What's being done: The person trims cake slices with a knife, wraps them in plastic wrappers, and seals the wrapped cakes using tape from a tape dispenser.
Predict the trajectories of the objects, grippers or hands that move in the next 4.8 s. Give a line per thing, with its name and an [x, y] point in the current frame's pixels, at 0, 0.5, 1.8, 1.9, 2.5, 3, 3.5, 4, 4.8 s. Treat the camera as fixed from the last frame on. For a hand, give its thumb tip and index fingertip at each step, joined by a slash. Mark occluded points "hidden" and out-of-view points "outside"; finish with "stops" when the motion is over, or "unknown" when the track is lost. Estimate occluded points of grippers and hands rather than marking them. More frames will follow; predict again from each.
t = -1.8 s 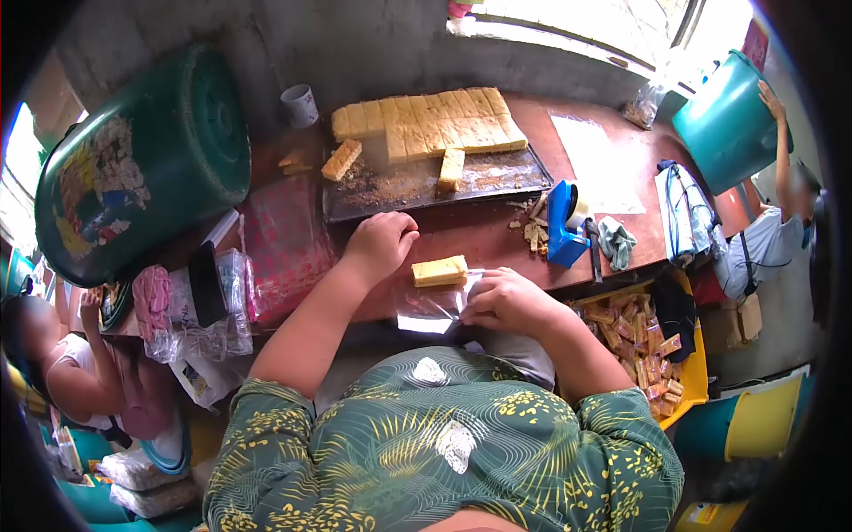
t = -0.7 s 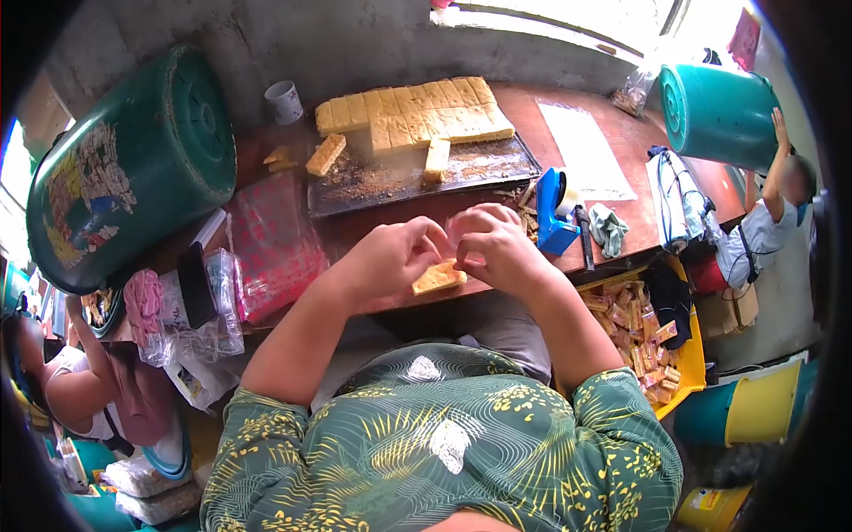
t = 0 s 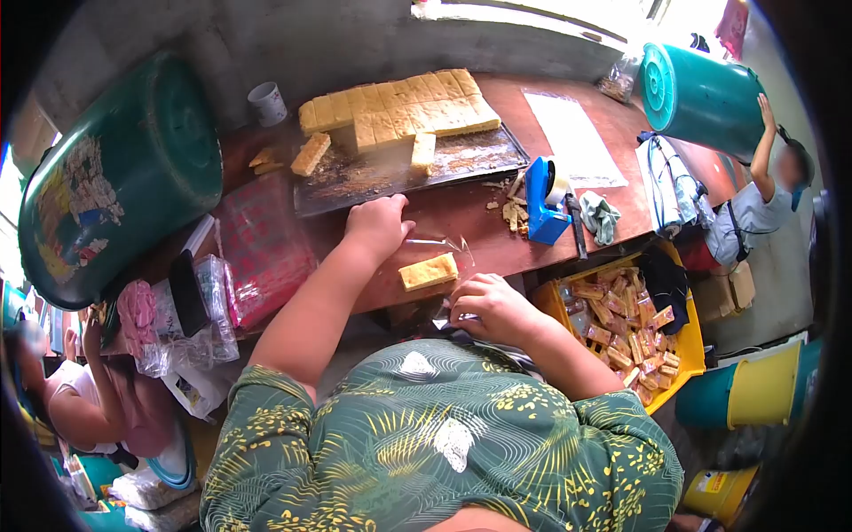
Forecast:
clear plastic wrapper with red print: [438, 273] [437, 251] [431, 262] [429, 260] [429, 268] [428, 266] [426, 258] [424, 272] [431, 268]
left hand: [412, 225]/[402, 201] [426, 238]/[427, 230] [402, 266]/[409, 259] [402, 263]/[405, 253] [385, 272]/[392, 271] [397, 274]/[393, 262] [410, 258]/[417, 241] [434, 293]/[419, 248] [434, 293]/[423, 257]
right hand: [459, 326]/[458, 321] [456, 266]/[457, 260] [460, 256]/[454, 257] [456, 256]/[454, 251] [467, 271]/[464, 263] [457, 271]/[459, 268] [447, 275]/[440, 258] [489, 259]/[495, 232] [560, 214]/[563, 227]

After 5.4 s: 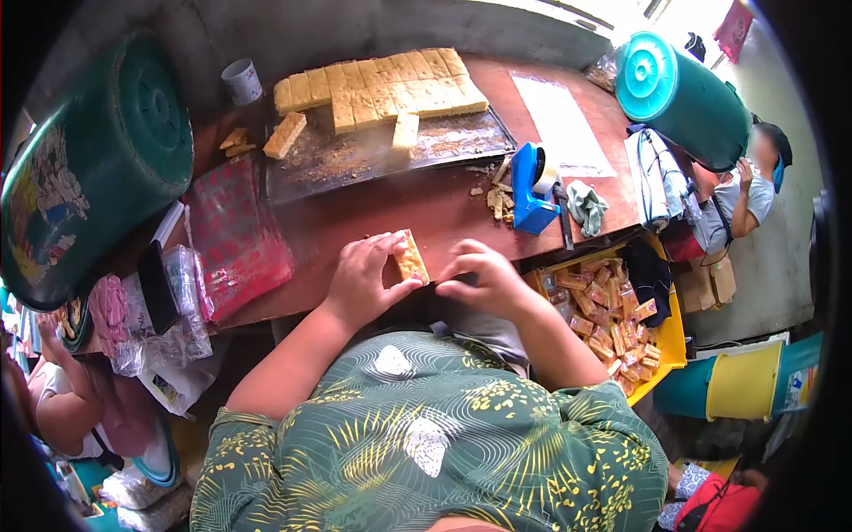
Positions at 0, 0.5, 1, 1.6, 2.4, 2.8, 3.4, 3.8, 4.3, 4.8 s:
yellow cake slice: [410, 258] [409, 256] [571, 271] hidden hidden hidden hidden hidden hidden hidden
yellow cake slice: [405, 133] [405, 133] [405, 133] [403, 123] [483, 190] [478, 194] [311, 242] [500, 168] [479, 189] [455, 203]
clear plastic wrapper with red print: [410, 258] [409, 256] [571, 271] hidden hidden hidden hidden hidden hidden hidden
clear plastic wrapper with red print: hidden hidden hidden hidden hidden hidden hidden hidden [233, 216] [398, 254]
left hand: [417, 284]/[401, 235] [398, 239]/[401, 202] [274, 221]/[267, 205] [253, 236]/[238, 243] [245, 234]/[237, 241] [237, 232]/[239, 241] [249, 238]/[241, 242] [247, 238]/[244, 242] [226, 209]/[234, 208] [385, 282]/[372, 232]
right hand: [444, 286]/[449, 277] [406, 280]/[401, 219] [560, 266]/[563, 251] [389, 141]/[417, 109] [493, 200]/[492, 182] [486, 205]/[487, 185] [320, 256]/[325, 216] [491, 182]/[508, 155] [474, 200]/[489, 174] [451, 228]/[466, 192]

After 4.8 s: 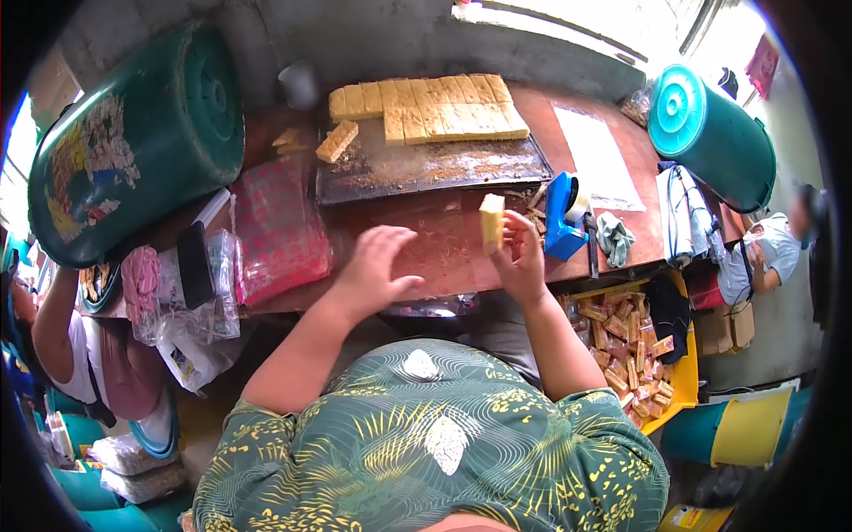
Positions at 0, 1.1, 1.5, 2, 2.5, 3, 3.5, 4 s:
yellow cake slice: [491, 222] [425, 254] [425, 254] [428, 258] stops
clear plastic wrapper with red print: [434, 263] [423, 261] [422, 242] [428, 256] [427, 255] [428, 254] [427, 266] [428, 264]
left hand: [419, 288]/[412, 240] [406, 216]/[398, 191] [398, 238]/[403, 223] [417, 257]/[424, 226] [404, 254]/[404, 234] [397, 255]/[400, 249] [389, 261]/[382, 258] [393, 263]/[389, 261]
right hand: [485, 245]/[502, 212] [448, 300]/[446, 291] [444, 244]/[446, 235] [442, 263]/[445, 254] [450, 254]/[457, 249] [455, 256]/[453, 252] [462, 264]/[469, 254] [466, 272]/[462, 265]

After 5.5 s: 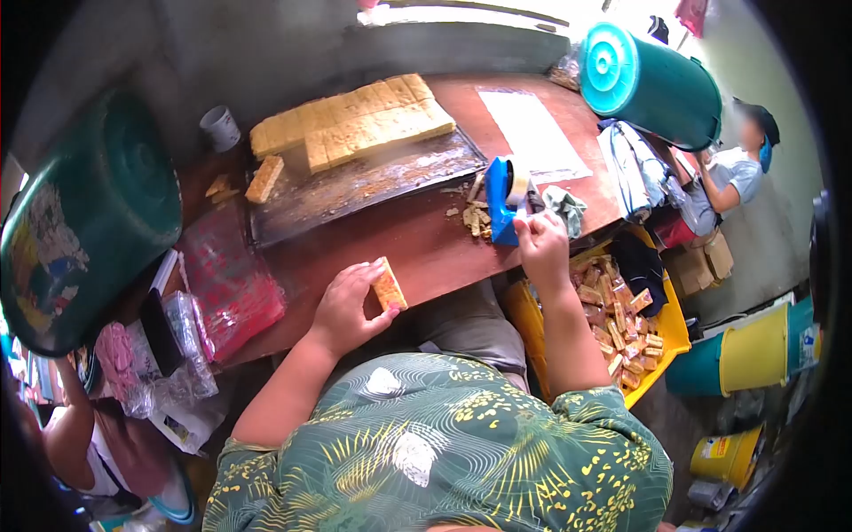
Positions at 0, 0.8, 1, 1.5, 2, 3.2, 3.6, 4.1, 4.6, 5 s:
yellow cake slice: hidden hidden hidden hidden [432, 117] [440, 127] [451, 176] [451, 219] [444, 224] [442, 224]
small block of yellow cake slices: hidden hidden hidden hidden [413, 122] [419, 128] [438, 145] stops
left hand: [392, 310]/[382, 271] [379, 278]/[372, 243] [362, 256]/[364, 227] [341, 247]/[341, 234] [339, 241]/[340, 235] [295, 245]/[295, 242] [239, 283]/[229, 289] [243, 251]/[239, 252] [425, 226]/[429, 216] [428, 228]/[429, 219]
right hand: [518, 219]/[526, 231] [387, 299]/[381, 244] [389, 311]/[376, 254] [533, 222]/[550, 227] [427, 108]/[443, 97] [445, 120]/[437, 110] [463, 174]/[447, 162] [467, 216]/[443, 204] [454, 226]/[439, 201] [450, 230]/[438, 202]

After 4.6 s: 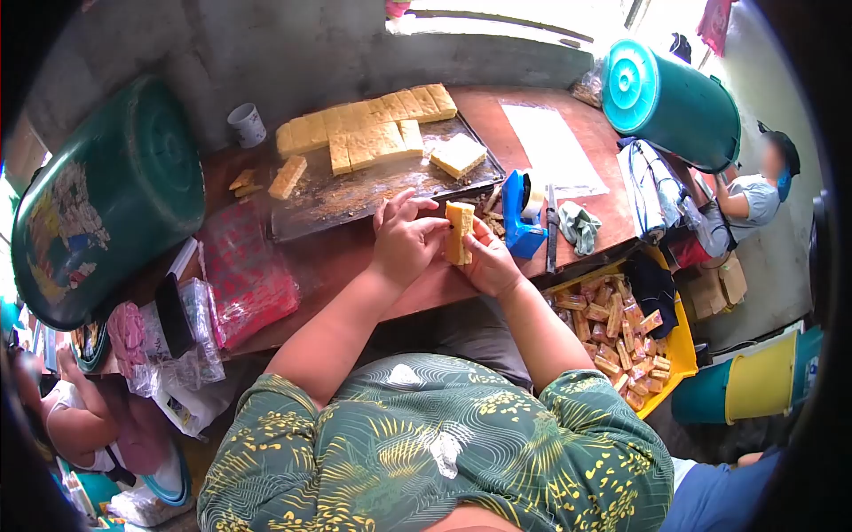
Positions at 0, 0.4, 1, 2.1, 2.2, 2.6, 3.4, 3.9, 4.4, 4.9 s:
yellow cake slice: [458, 233] [457, 232] [457, 232] [455, 229] [454, 230] [472, 227] [475, 230] [382, 267] [385, 275] [385, 275]
clear plastic wrapper with red print: hidden hidden hidden hidden hidden [248, 258] [403, 283] [380, 288] [384, 284] [384, 268]
left hand: [440, 233]/[444, 224] [443, 235]/[444, 227] [440, 216]/[436, 212] [259, 264]/[248, 265] [260, 268]/[248, 268] [245, 266]/[242, 270] [404, 302]/[394, 265] [370, 315]/[345, 270] [359, 286]/[333, 251] [354, 238]/[351, 230]
right hand: [467, 235]/[455, 210] [464, 238]/[454, 211] [462, 238]/[453, 211] [461, 247]/[457, 209] [459, 247]/[457, 208] [492, 222]/[462, 212] [492, 225]/[465, 214] [392, 284]/[374, 247] [409, 331]/[390, 299] [412, 299]/[412, 292]

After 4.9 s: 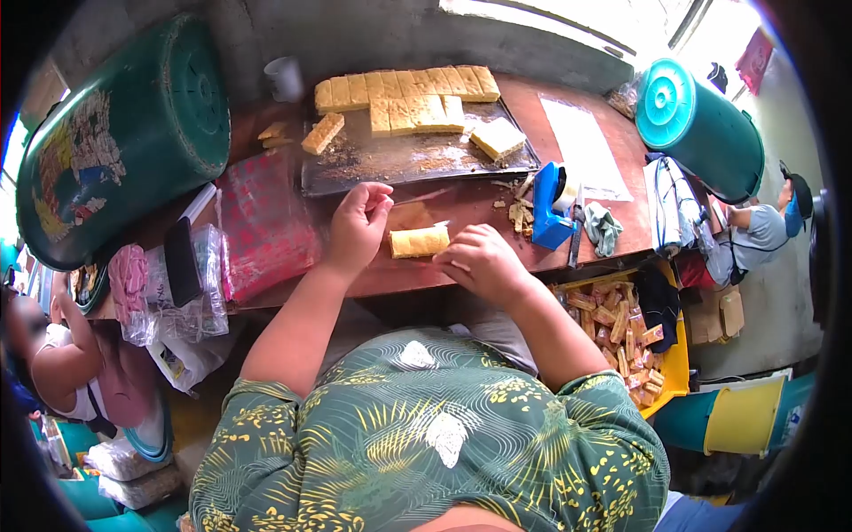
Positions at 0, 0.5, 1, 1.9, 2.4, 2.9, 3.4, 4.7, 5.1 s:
yellow cake slice: [419, 242] [419, 242] [422, 248] [423, 249] [423, 251] [424, 253] [437, 241] [436, 255] [436, 257]
clear plastic wrapper with red print: [418, 235] [415, 231] [422, 244] [423, 244] [423, 251] [424, 252] [437, 241] [436, 255] [436, 257]
left hand: [390, 201]/[387, 193] [395, 231]/[391, 190] [414, 247]/[423, 205] [391, 243]/[397, 236] [385, 251]/[379, 241] [388, 252]/[384, 254] [418, 246]/[422, 223] [433, 276]/[429, 235] [419, 265]/[429, 235]
right hand: [442, 270]/[443, 263] [431, 235]/[433, 223] [435, 250]/[437, 242] [450, 243]/[448, 237] [458, 249]/[464, 242] [458, 256]/[456, 252] [452, 266]/[453, 239] [506, 264]/[512, 265] [439, 255]/[448, 236]

